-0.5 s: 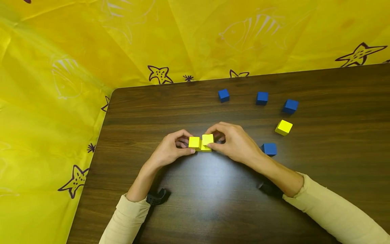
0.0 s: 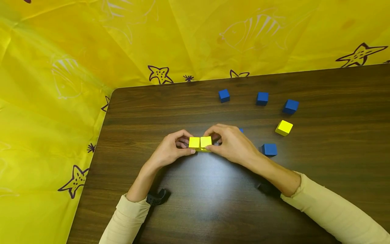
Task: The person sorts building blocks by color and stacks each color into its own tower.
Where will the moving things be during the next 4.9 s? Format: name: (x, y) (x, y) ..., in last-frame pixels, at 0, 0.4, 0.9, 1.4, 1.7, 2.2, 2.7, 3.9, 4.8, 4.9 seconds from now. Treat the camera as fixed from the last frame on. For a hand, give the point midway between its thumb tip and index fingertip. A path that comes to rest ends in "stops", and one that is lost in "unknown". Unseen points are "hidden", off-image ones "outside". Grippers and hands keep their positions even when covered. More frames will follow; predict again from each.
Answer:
right hand: (203, 144) (202, 144) (202, 144) (202, 144) (204, 139) (211, 134) (225, 130) (254, 120) (272, 118) (274, 118)

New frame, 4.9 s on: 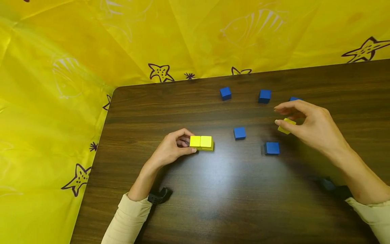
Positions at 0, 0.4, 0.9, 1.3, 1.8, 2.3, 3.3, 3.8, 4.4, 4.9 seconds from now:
yellow cube block: (287, 125) (287, 125) (287, 125) (287, 125) (287, 126) (287, 126) (288, 122) (286, 121) (274, 123) (260, 126)
right hand: (276, 117) (283, 116) (285, 118) (285, 121) (287, 123) (285, 126) (289, 121) (286, 121) (275, 122) (260, 125)

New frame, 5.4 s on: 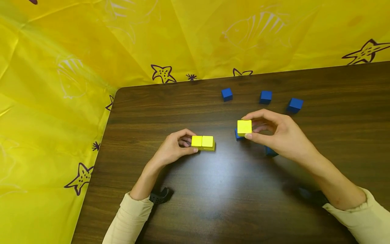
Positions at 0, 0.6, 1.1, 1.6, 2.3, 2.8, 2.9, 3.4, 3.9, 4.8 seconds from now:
yellow cube block: (244, 128) (229, 130) (217, 132) (211, 134) (202, 137) stops
right hand: (244, 129) (227, 132) (217, 135) (209, 136) (200, 139) (198, 141) (198, 141) (199, 141) (198, 141) (210, 140)

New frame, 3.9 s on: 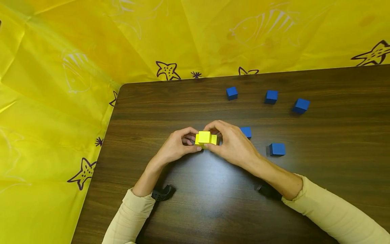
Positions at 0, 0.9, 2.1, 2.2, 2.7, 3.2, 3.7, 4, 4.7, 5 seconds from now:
blue cube block: (246, 132) (246, 132) (246, 132) (246, 132) (246, 132) (246, 132) (253, 135) (254, 135) (267, 140) (270, 142)
left hand: (199, 143) (201, 141) (242, 132) (247, 132) (253, 133) (252, 137) (252, 137) (251, 137) (258, 140) (260, 142)
right hand: (202, 140) (215, 138) (253, 128) (255, 128) (259, 126) (257, 130) (254, 135) (254, 136) (264, 140) (266, 142)

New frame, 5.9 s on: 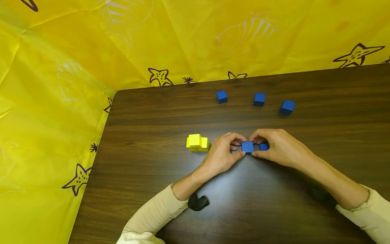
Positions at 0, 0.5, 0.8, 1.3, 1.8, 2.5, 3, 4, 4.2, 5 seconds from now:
right hand: (251, 150) (251, 150) (252, 147) (259, 147) (265, 148) (266, 150) (264, 149) (259, 151) (259, 152) (260, 143)

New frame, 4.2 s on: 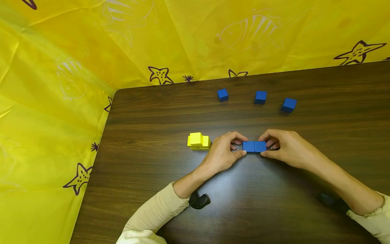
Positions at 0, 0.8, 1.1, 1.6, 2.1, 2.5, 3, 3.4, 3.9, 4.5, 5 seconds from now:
right hand: (261, 150) (261, 142) (265, 136) (270, 119) (283, 108) (289, 103) (290, 102) (287, 104) (287, 106) (291, 107) (292, 110)

